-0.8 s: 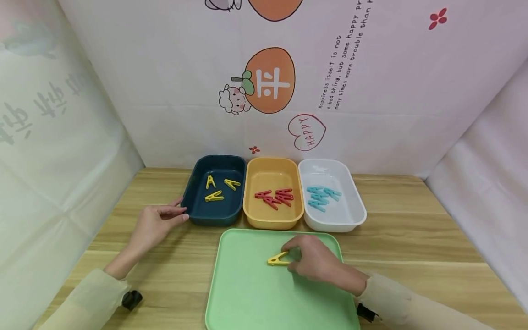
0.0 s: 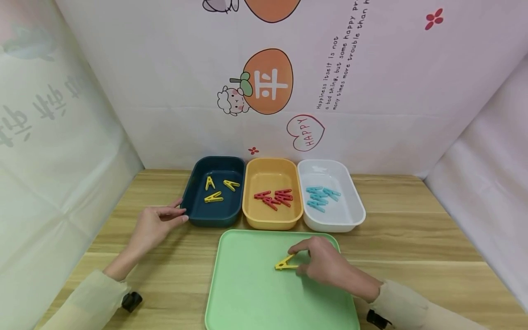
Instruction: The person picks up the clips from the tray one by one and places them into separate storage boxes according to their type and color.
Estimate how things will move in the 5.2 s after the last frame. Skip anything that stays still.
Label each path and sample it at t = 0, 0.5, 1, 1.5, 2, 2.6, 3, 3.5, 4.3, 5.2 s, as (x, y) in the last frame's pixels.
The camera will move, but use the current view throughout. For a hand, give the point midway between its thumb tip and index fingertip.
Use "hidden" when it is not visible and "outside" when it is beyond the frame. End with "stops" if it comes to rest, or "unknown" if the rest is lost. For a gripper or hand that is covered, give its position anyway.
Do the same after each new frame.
yellow clothespin: (286, 264) (286, 260) (288, 248) (289, 243) (288, 235) (286, 222) (284, 212) (276, 201) (253, 186) (227, 178)
right hand: (299, 264) (298, 260) (301, 249) (302, 244) (302, 234) (301, 223) (298, 216) (290, 202) (265, 186) (238, 177)

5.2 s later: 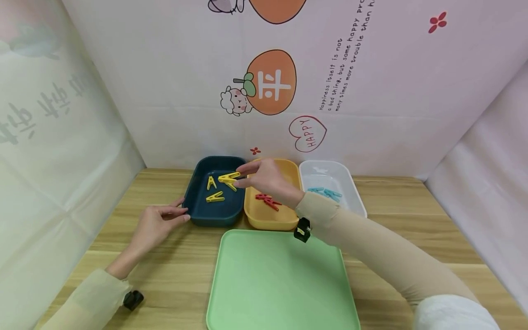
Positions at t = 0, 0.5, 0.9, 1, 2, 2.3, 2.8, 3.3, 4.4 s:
yellow clothespin: (229, 178) (220, 179) (214, 185) (214, 186) (217, 205) stops
right hand: (241, 177) (230, 178) (223, 185) (223, 185) (229, 183) (242, 192) (282, 226) (313, 252) (326, 259)

